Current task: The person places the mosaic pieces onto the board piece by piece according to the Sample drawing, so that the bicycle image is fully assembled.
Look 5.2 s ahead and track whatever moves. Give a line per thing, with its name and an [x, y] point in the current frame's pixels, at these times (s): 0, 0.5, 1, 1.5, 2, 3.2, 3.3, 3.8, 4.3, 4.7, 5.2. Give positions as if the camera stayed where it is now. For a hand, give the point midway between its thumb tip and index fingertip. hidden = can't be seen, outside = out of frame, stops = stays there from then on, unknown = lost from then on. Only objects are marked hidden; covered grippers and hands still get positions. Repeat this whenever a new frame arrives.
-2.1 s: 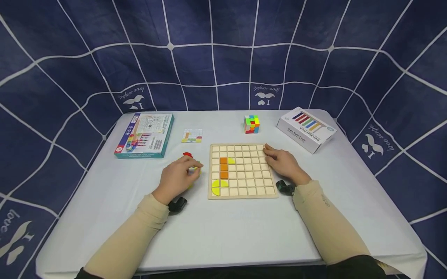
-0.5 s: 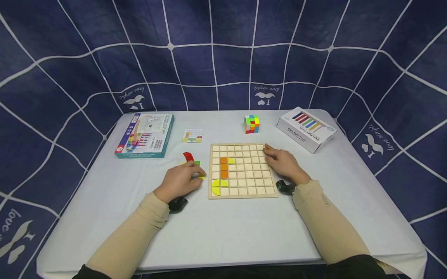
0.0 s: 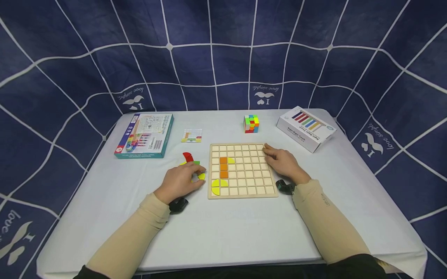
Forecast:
yellow quarter-circle tile: [202, 177] [203, 177] [226, 194] [226, 192] stops
green square tile: [196, 163] [196, 163] [196, 163] [196, 163] [196, 163] [196, 164] [197, 165] [195, 169] [196, 170] [199, 172] [200, 171]
left hand: [200, 178] [200, 179] [222, 199] [223, 196] [222, 191] [193, 166] [194, 167] [195, 171] stops

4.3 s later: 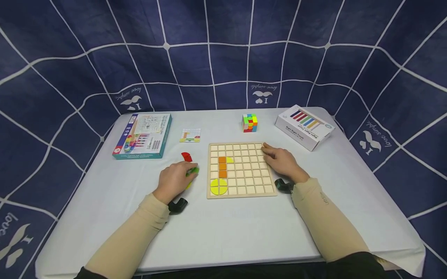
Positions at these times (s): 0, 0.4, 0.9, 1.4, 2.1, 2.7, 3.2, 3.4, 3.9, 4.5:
green square tile: [194, 170] [198, 172] [199, 171] [212, 176] [228, 181] stops
left hand: [194, 172] [194, 174] [194, 174] [207, 179] [224, 185] [225, 186] [225, 186] [222, 181] [180, 177] [187, 178]

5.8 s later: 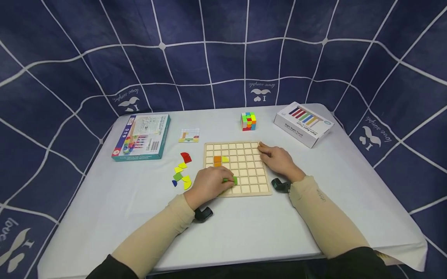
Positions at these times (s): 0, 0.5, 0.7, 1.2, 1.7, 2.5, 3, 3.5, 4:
green square tile: [177, 177] [177, 177] [177, 177] [177, 177] [179, 176] [176, 176] [181, 169] [238, 180] [246, 181]
left hand: [231, 186] [235, 186] [235, 186] [215, 170] [172, 182] [173, 181] [179, 174] [233, 184] [244, 183]

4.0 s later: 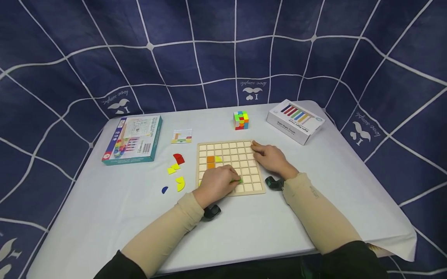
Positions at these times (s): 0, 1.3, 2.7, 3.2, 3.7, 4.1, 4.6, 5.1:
blue semicircle tile: [165, 189] [165, 189] [169, 187] [170, 186] [207, 192] [230, 189] stops
left hand: [238, 183] [163, 179] [166, 190] [168, 191] [206, 197] [230, 193] stops

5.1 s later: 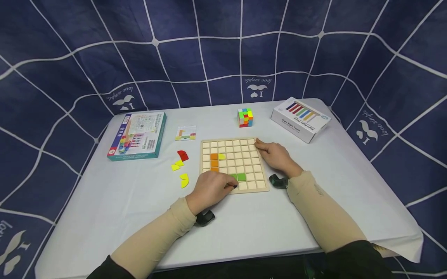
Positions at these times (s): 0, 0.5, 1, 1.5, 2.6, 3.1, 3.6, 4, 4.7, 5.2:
left hand: [234, 189] [232, 190] [231, 190] [233, 184] [172, 153] [178, 156] [174, 156] [174, 155] [178, 159] [180, 159]

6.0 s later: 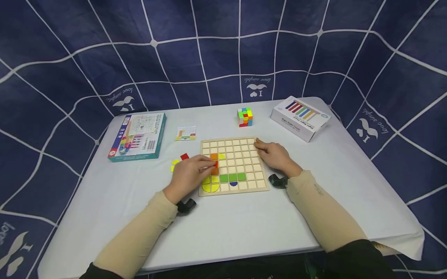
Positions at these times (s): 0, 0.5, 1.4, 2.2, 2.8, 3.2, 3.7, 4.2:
red quarter-circle tile: [215, 163] [247, 168] [251, 169] [249, 169] [249, 169] [249, 169] [249, 169] hidden
red square tile: [184, 157] [184, 157] [184, 157] [186, 157] [188, 157] [188, 157] [211, 157] [250, 169]
left hand: [211, 166] [246, 172] [249, 170] [178, 156] [182, 159] [184, 159] [206, 160] [247, 171]

